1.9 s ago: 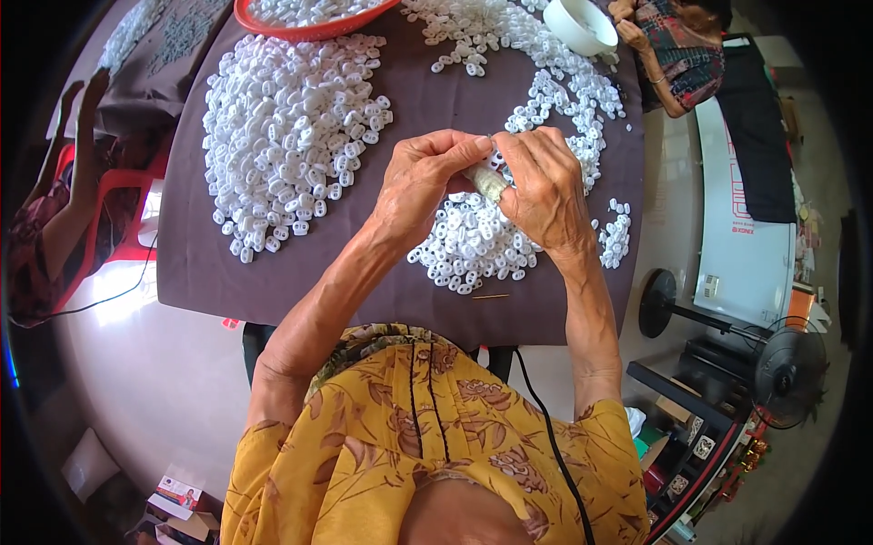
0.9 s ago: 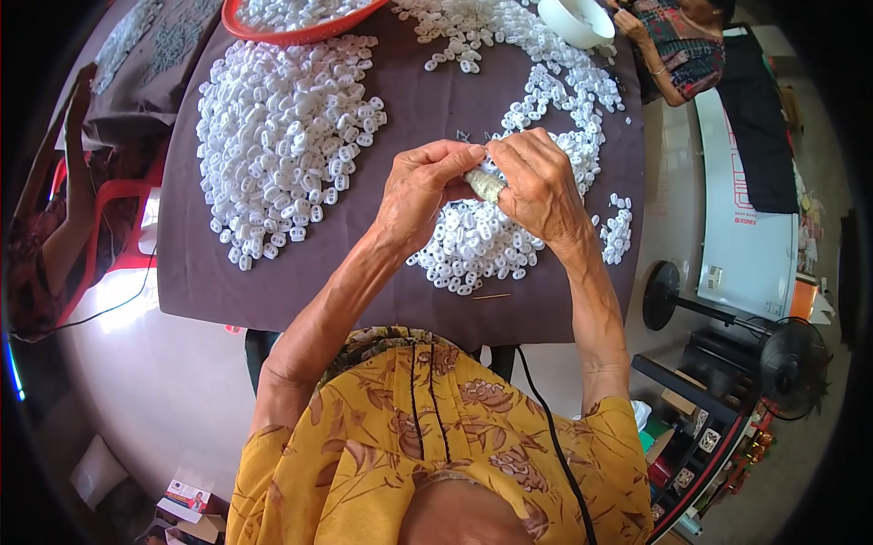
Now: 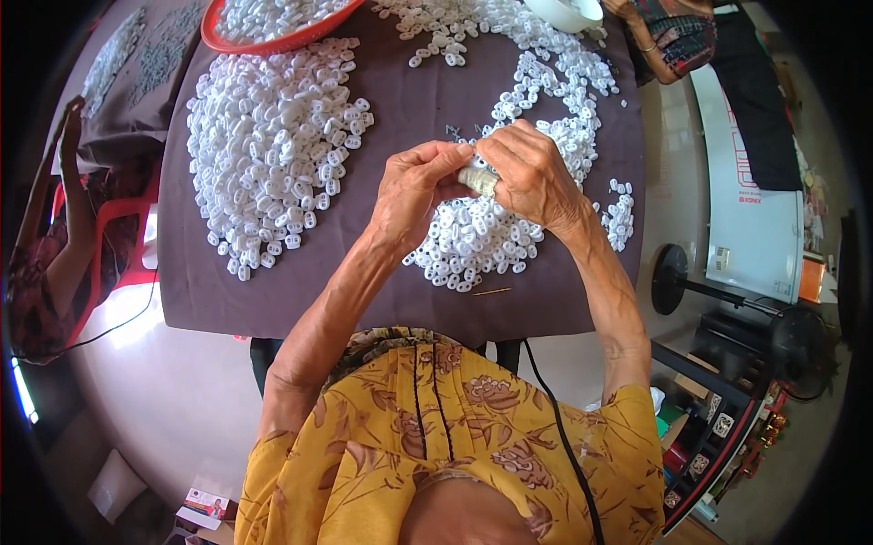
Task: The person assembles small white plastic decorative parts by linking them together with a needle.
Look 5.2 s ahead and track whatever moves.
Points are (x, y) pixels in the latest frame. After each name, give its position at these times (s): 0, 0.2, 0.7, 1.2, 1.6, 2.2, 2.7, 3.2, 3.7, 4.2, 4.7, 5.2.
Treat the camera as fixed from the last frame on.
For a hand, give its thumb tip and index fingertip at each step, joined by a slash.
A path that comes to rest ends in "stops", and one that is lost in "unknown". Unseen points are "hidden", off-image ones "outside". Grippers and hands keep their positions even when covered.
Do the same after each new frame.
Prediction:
white plastic cord lock: hidden (466, 151) (401, 149) (426, 148) (427, 158) hidden hidden hidden hidden hidden hidden hidden
left hand: (463, 147)/(471, 159) (451, 141)/(458, 153) (381, 140)/(394, 152) (423, 155)/(431, 162) (427, 167)/(429, 171) (282, 172)/(291, 170) (356, 182)/(363, 178) (408, 180)/(406, 177) (428, 210)/(433, 221) (445, 170)/(436, 167) (420, 157)/(419, 148) (431, 159)/(430, 152)
right hand: (500, 169)/(484, 153) (491, 170)/(482, 142) (485, 166)/(474, 154) (442, 152)/(439, 150) (437, 159)/(441, 157) (464, 170)/(452, 161) (470, 178)/(454, 170) (446, 158)/(444, 163) (458, 221)/(448, 215) (487, 201)/(480, 191) (486, 204)/(481, 196) (473, 209)/(471, 202)

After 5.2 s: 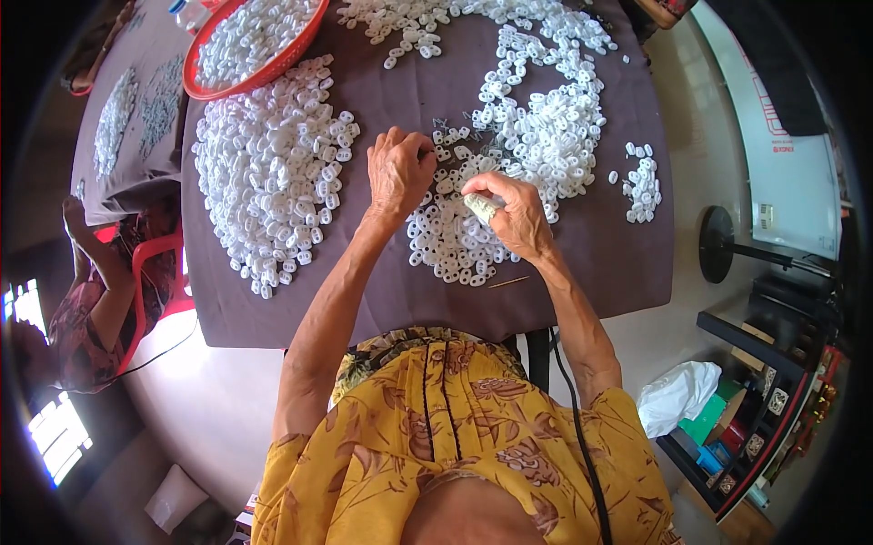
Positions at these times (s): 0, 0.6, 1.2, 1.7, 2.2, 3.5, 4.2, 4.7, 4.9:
white plastic insert with holes: hidden (452, 157) (428, 148) (425, 156) (428, 157) (376, 136) (376, 135) (405, 119) (402, 123)
small metal spring: hidden hidden (442, 141) (437, 149) (438, 150) (386, 127) (387, 125) (414, 107) (412, 112)
left hand: (428, 155)/(426, 148) (445, 157)/(446, 154) (415, 149)/(421, 147) (417, 161)/(423, 151) (423, 162)/(426, 151) (374, 144)/(378, 128) (374, 141)/(378, 125) (404, 125)/(407, 113) (403, 127)/(407, 115)
right hand: (474, 199)/(470, 193) (470, 156)/(464, 146) (472, 145)/(453, 136) (487, 153)/(444, 142) (472, 153)/(445, 141) (473, 177)/(456, 173) (432, 171)/(429, 163) (456, 126)/(435, 94) (459, 131)/(438, 102)

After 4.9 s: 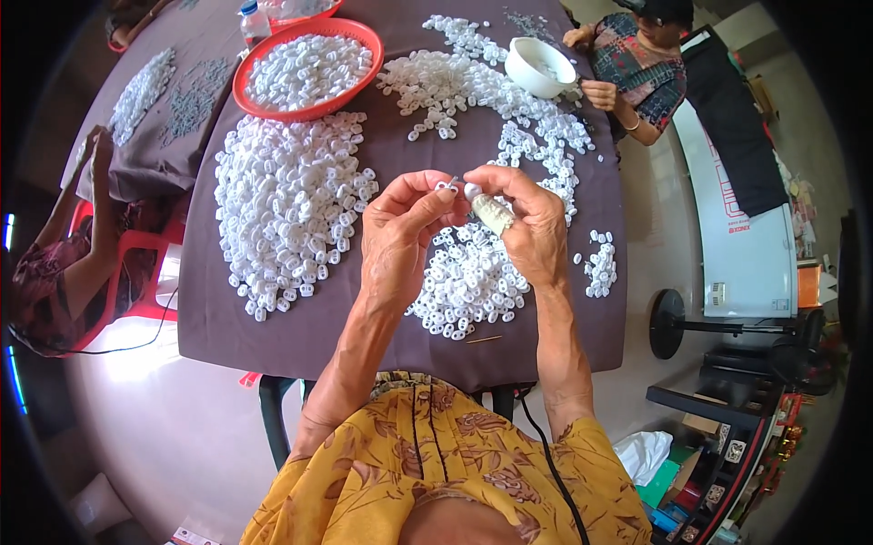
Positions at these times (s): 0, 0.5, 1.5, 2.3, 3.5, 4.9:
white oval plastic shell: (472, 191) (474, 182) (472, 183) (471, 194) (480, 181) (455, 180)
right hand: (480, 203)/(470, 179) (481, 188)/(473, 168) (486, 190)/(474, 177) (488, 208)/(477, 184) (490, 188)/(480, 167) (475, 188)/(458, 166)

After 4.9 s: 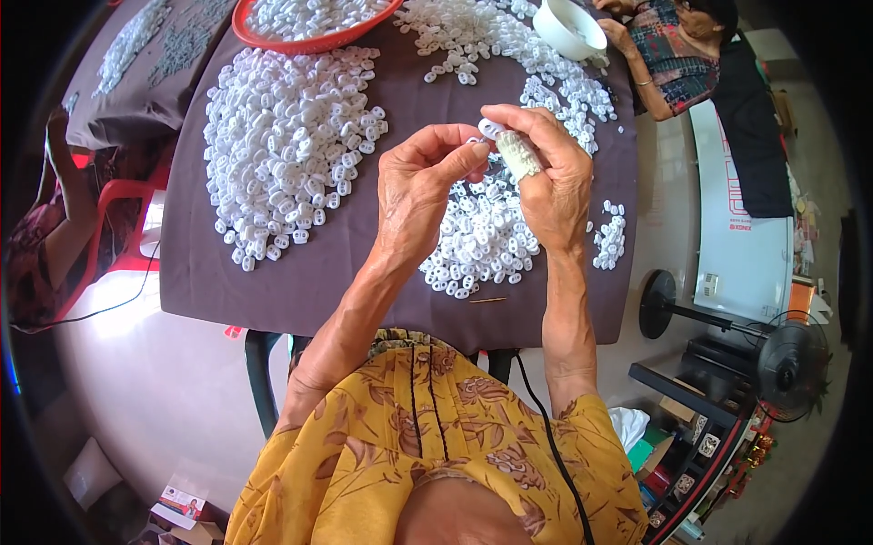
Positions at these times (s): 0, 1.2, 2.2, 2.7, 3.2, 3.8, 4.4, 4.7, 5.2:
left hand: (483, 146)/(484, 142) (484, 150)/(484, 141) (473, 140)/(479, 151) (474, 139)/(483, 153) (471, 138)/(479, 153) (475, 144)/(482, 159) (471, 212)/(472, 223) (465, 252)/(467, 260) (444, 238)/(447, 244)
right hand: (509, 140)/(494, 112) (511, 150)/(496, 125) (499, 170)/(487, 131) (497, 174)/(487, 136) (499, 171)/(490, 142) (503, 175)/(487, 143) (487, 229)/(489, 221) (482, 262)/(484, 258) (464, 248)/(467, 241)

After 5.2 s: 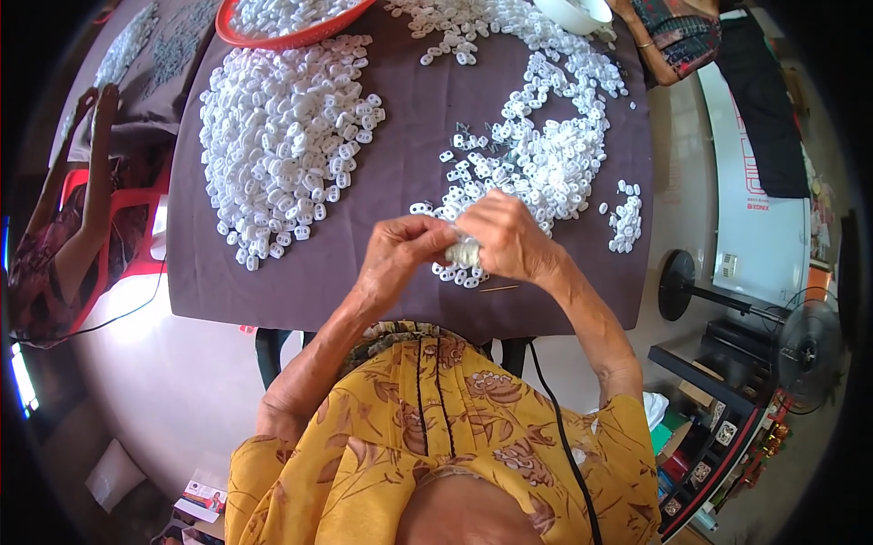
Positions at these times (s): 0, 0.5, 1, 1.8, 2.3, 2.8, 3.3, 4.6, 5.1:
white plastic insert with holes: hidden hidden (444, 192) (416, 177) (455, 156) (483, 171) (485, 169) (481, 142) (473, 139)
small metal spring: hidden hidden hidden hidden (467, 154) (497, 170) (495, 170) (492, 140) (481, 129)
left hand: (448, 227)/(453, 232) (298, 154)/(294, 147) (442, 197)/(444, 190) (412, 178)/(419, 186) (449, 158)/(457, 162) (482, 172)/(489, 177) (483, 173)/(489, 178) (479, 145)/(487, 150) (464, 138)/(477, 142)
right hand: (471, 235)/(474, 228) (470, 157)/(460, 158) (453, 195)/(456, 187) (475, 144)/(462, 137) (498, 156)/(481, 147) (558, 194)/(513, 160) (519, 177)/(509, 162) (539, 149)/(497, 119) (506, 154)/(494, 136)

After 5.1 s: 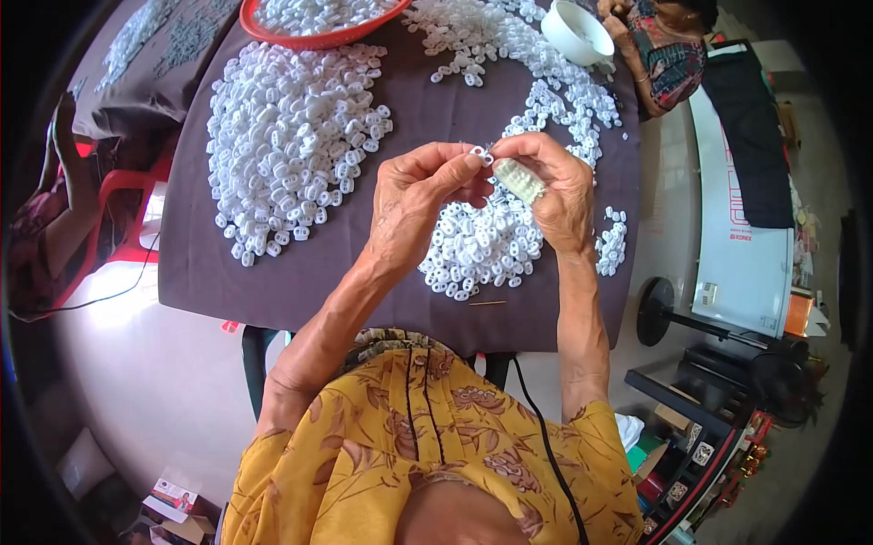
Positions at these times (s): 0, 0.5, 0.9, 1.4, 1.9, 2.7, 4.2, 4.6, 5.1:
white plastic insert with holes: (482, 155) (468, 155) (441, 151) (461, 173) (505, 144) (501, 146) (491, 144) hidden hidden
white oval plastic shell: hidden hidden hidden (493, 181) (539, 153) (528, 152) (507, 134) stops
small metal spring: (490, 147) hidden hidden hidden (516, 142) (511, 142) hidden hidden hidden
left hand: (473, 154)/(484, 159) (461, 155)/(466, 159) (435, 152)/(439, 156) (451, 166)/(454, 168) (505, 144)/(509, 148) (500, 145)/(505, 149) (494, 146)/(496, 148) (494, 147)/(496, 147) (494, 147)/(493, 139)
right hand: (512, 172)/(500, 155) (484, 172)/(483, 162) (473, 208)/(453, 198) (506, 185)/(499, 173) (548, 169)/(540, 139) (535, 170)/(531, 146) (528, 150)/(510, 122) stops

